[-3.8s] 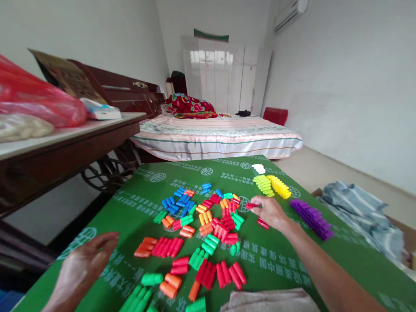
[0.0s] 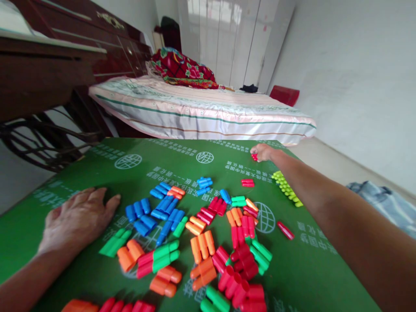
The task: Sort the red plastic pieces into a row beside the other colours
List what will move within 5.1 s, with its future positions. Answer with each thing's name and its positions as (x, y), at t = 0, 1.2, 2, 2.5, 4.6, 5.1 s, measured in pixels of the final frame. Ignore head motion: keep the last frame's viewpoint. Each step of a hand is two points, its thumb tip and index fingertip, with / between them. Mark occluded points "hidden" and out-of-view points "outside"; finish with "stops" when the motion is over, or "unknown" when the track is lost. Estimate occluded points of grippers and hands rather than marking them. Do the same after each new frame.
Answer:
single red plastic peg: (285, 231) (260, 175) (261, 162) (260, 161) hidden hidden
small red plastic piece: (250, 211) (250, 211) (250, 211) (250, 211) (264, 164) (262, 162)
right hand: (258, 161)/(251, 154) (265, 181)/(257, 179) (259, 165)/(263, 161) (259, 164)/(262, 160) (266, 167)/(266, 164) (264, 166)/(264, 162)

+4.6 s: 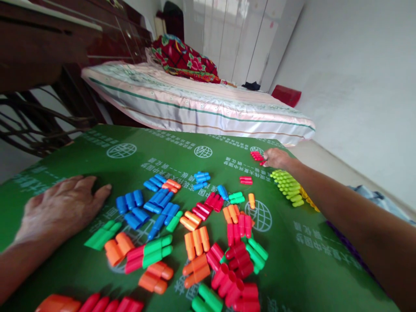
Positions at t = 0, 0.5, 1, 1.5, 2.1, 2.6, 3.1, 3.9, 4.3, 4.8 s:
red three-peg plastic piece: (214, 202) (214, 202) (214, 202) (214, 202) (214, 205) (214, 204) (248, 159) (256, 168) (264, 162) (264, 163)
right hand: (264, 166)/(265, 162) (262, 165)/(263, 161) (264, 161)/(263, 156) (249, 158)/(247, 157) (220, 208)/(215, 210) (220, 210)/(215, 213) (236, 158)/(239, 155) (258, 175)/(257, 167) (264, 170)/(268, 164) (262, 170)/(265, 158)

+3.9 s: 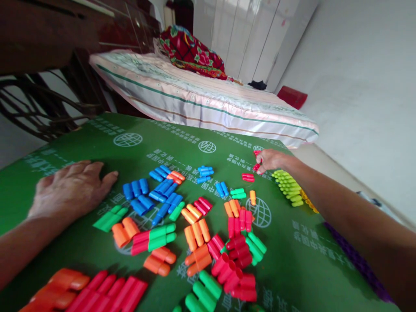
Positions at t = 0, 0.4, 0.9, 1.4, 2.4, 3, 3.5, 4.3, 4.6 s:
red two-peg plastic piece: (248, 178) (248, 178) (248, 178) (248, 178) (254, 158) (258, 152) (258, 152) (259, 153) hidden
red three-peg plastic piece: (257, 166) (265, 162) (265, 162) (268, 165) hidden hidden hidden hidden hidden
right hand: (259, 173)/(259, 166) (266, 169)/(270, 163) (264, 169)/(268, 157) (263, 165)/(268, 154) (252, 166)/(252, 161) (260, 156)/(261, 152) (258, 156)/(260, 152) (258, 153)/(262, 153) (246, 156)/(247, 154)

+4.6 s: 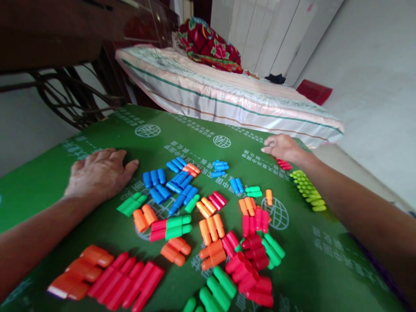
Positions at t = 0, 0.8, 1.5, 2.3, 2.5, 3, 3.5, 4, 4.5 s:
red two-peg plastic piece: (217, 200) (245, 169) (259, 170) (277, 151) (277, 152) (277, 151) hidden hidden hidden
right hand: (262, 152)/(263, 150) (251, 177)/(242, 173) (259, 172)/(260, 171) (280, 156)/(282, 147) (279, 156)/(282, 149) (278, 155)/(282, 148) (282, 146)/(286, 147) (288, 160)/(285, 155) (285, 167)/(285, 158)

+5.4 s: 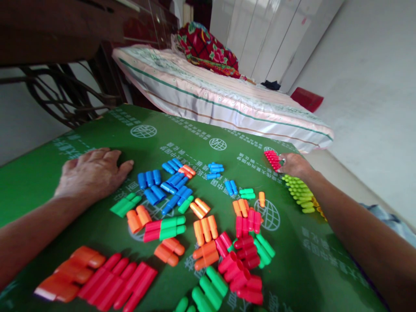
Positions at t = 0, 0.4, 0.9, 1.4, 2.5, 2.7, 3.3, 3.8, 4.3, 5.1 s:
red three-peg plastic piece: (248, 251) (248, 251) (247, 251) (273, 207) (284, 181) (283, 162) (276, 161) (277, 161) hidden hidden
right hand: (280, 170)/(279, 161) (275, 170)/(274, 164) (252, 262)/(239, 258) (274, 221)/(261, 208) (283, 188)/(284, 180) (281, 168)/(284, 160) (277, 168)/(280, 158) (275, 168)/(279, 159) (284, 154)/(289, 153) (283, 293)/(272, 282)

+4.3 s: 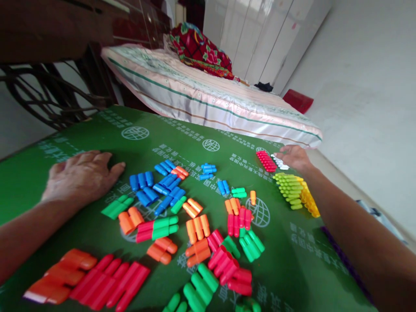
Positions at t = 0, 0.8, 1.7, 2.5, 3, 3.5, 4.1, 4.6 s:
red three-peg plastic piece: outside outside (281, 239) (275, 239) (276, 222) (268, 150) (263, 152) (264, 153)
left hand: (122, 161)/(108, 156) (126, 167)/(116, 162) (127, 166)/(117, 160) (123, 159)/(110, 156) stops
right hand: (274, 155)/(279, 154) (269, 283)/(259, 274) (284, 257)/(268, 237) (283, 250)/(268, 234) (277, 230)/(269, 217) (267, 155)/(266, 148) (265, 155)/(262, 149) (265, 156)/(262, 150)

